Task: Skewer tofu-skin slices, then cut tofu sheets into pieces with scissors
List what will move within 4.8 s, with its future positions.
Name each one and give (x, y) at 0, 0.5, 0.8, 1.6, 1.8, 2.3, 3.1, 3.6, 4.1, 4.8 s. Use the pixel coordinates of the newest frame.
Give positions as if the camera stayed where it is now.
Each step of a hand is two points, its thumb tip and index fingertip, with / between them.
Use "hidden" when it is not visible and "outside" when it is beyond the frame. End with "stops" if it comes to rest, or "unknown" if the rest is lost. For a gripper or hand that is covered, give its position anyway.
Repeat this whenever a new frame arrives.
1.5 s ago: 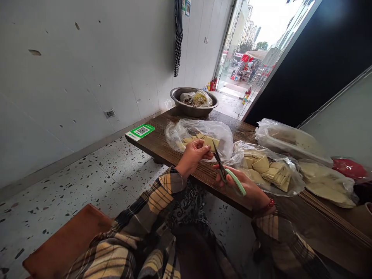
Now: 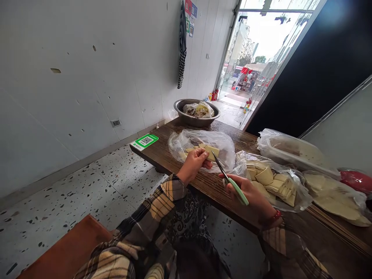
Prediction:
scissors with pale green handles: (228, 179) (227, 176) (227, 176) (234, 170) (253, 182) (284, 199) (289, 202) (292, 206) (291, 206) (290, 211)
small tofu-skin piece: (211, 153) (211, 154) (210, 155) (204, 148) hidden hidden hidden hidden hidden hidden
stack of tofu-skin slices: (280, 187) (280, 187) (280, 187) (280, 187) (280, 187) (280, 187) (280, 187) (280, 187) (277, 177) (282, 178)
left hand: (212, 152)/(210, 156) (215, 154)/(212, 160) (215, 154)/(212, 160) (210, 146)/(207, 149) (208, 144)/(204, 139) (258, 175)/(259, 175) (273, 177)/(269, 170) (286, 182)/(284, 178) (285, 182)/(281, 175) (278, 179)/(274, 167)
right hand: (225, 185)/(219, 178) (224, 180)/(216, 176) (224, 180)/(217, 176) (231, 173)/(224, 169) (249, 183)/(242, 177) (279, 200)/(272, 191) (283, 200)/(278, 190) (285, 202)/(284, 194) (284, 203)/(282, 194) (279, 208)/(283, 198)

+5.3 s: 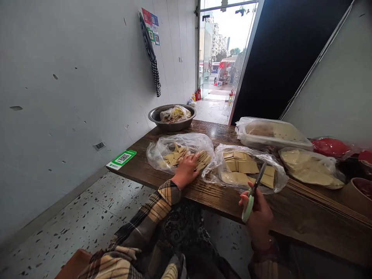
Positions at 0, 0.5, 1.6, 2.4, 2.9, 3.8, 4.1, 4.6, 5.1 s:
scissors with pale green handles: (252, 194) (236, 181) (210, 150) (210, 164) (213, 165) (211, 164) (212, 163) (210, 161) (207, 166)
rectangular tofu-skin slice: hidden hidden hidden (175, 144) (194, 149) (193, 155) (194, 156) (185, 150) (180, 147)
left hand: (199, 169)/(201, 153) (190, 164)/(189, 156) (195, 164)/(193, 157) (175, 148)/(169, 148) (194, 152)/(188, 151) (195, 154)/(190, 152) (198, 154)/(194, 153) (183, 148)/(184, 148) (182, 147)/(177, 147)
right hand: (242, 195)/(247, 183) (226, 183)/(229, 172) (207, 155)/(207, 148) (208, 172)/(204, 162) (211, 172)/(203, 166) (210, 169)/(202, 168) (210, 167)/(204, 166) (208, 166)/(203, 164) (205, 172)/(199, 169)

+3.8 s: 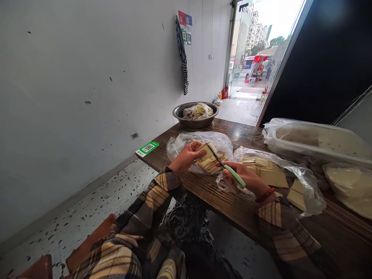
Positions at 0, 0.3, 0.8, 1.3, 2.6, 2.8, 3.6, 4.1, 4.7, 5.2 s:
scissors with pale green handles: (225, 166) (226, 164) (224, 162) (220, 167) (208, 168) (208, 168) (204, 166) (204, 161) (226, 150) (225, 152)
rectangular tofu-skin slice: (206, 153) (208, 154) (200, 146) (195, 143) (189, 148) (189, 148) (188, 149) (191, 149) (196, 146) hidden
left hand: (209, 152)/(204, 149) (212, 153)/(208, 151) (198, 145)/(199, 145) (197, 144)/(193, 143) (191, 149)/(191, 147) (189, 148)/(190, 151) (190, 149)/(193, 152) (194, 149)/(196, 151) (199, 150)/(201, 147) (201, 155)/(202, 151)
right hand: (222, 171)/(215, 168) (222, 168)/(217, 167) (221, 167)/(216, 164) (217, 173)/(212, 169) (202, 172)/(200, 169) (201, 175)/(201, 168) (198, 171)/(197, 167) (197, 165)/(197, 163) (222, 150)/(219, 149) (218, 153)/(217, 151)

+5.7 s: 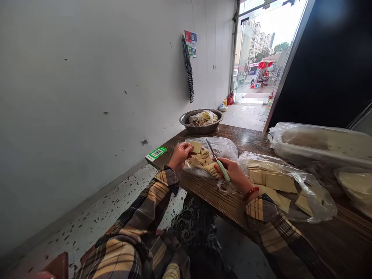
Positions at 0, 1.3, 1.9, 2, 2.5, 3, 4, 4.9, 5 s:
scissors with pale green handles: (218, 162) (216, 167) (215, 168) (216, 168) (216, 166) (217, 165) (233, 154) (232, 156) (231, 158)
square tofu-skin piece: (194, 146) (201, 149) (200, 149) (201, 149) (202, 151) (203, 151) hidden hidden hidden
rectangular tofu-skin slice: hidden hidden hidden hidden hidden hidden hidden (214, 159) (208, 153)
left hand: (194, 146)/(191, 147) (204, 148)/(198, 148) (200, 147)/(197, 150) (202, 148)/(199, 151) (204, 148)/(201, 152) (207, 149)/(205, 154) (218, 163)/(217, 166) (215, 161)/(211, 159) (210, 154)/(206, 153)
right hand: (212, 165)/(211, 161) (212, 170)/(208, 171) (210, 173)/(208, 170) (210, 173)/(208, 170) (211, 171)/(209, 169) (211, 167)/(209, 167) (229, 154)/(226, 153) (228, 159)/(224, 156) (228, 161)/(224, 158)

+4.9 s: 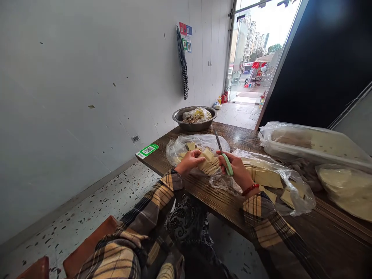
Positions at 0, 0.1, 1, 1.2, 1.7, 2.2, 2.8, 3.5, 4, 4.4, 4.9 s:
scissors with pale green handles: (223, 154) (223, 156) (223, 165) (224, 166) (224, 165) (222, 165) (222, 163) (218, 167) stops
rectangular tofu-skin slice: (206, 157) (200, 151) (206, 152) (206, 151) (206, 152) (205, 153) (201, 150) stops
left hand: (207, 159)/(203, 157) (202, 152)/(199, 151) (208, 149)/(204, 148) (208, 149)/(204, 148) (208, 150)/(204, 149) (211, 152)/(206, 152) (203, 149)/(201, 149) (205, 148)/(202, 148) stops
right hand: (219, 157)/(216, 154) (219, 159)/(216, 156) (219, 171)/(214, 167) (219, 171)/(215, 168) (219, 169)/(216, 169) (217, 169)/(214, 170) (216, 169)/(214, 166) (213, 171)/(210, 169) stops

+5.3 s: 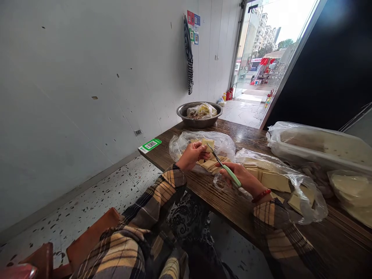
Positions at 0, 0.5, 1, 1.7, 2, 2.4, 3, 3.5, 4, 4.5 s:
scissors with pale green handles: (224, 166) (223, 167) (224, 165) (225, 164) (228, 159) (230, 158) (230, 158) (228, 158) (228, 152) (227, 155)
square tofu-skin piece: hidden hidden hidden hidden (211, 153) (211, 153) (208, 154) (209, 143) (215, 138) (210, 138)
left hand: (210, 146)/(208, 148) (211, 148)/(207, 152) (213, 147)/(208, 151) (214, 148)/(210, 153) (211, 143)/(208, 147) (210, 150)/(210, 145) (206, 152)/(207, 152) (206, 141)/(204, 141) (215, 139)/(213, 132) (210, 139)/(209, 138)
right hand: (219, 171)/(215, 167) (218, 171)/(215, 168) (218, 169)/(216, 167) (219, 169)/(216, 165) (222, 162)/(220, 159) (224, 161)/(221, 157) (223, 161)/(221, 157) (222, 159)/(220, 156) (223, 153)/(220, 151) (222, 154)/(220, 151)

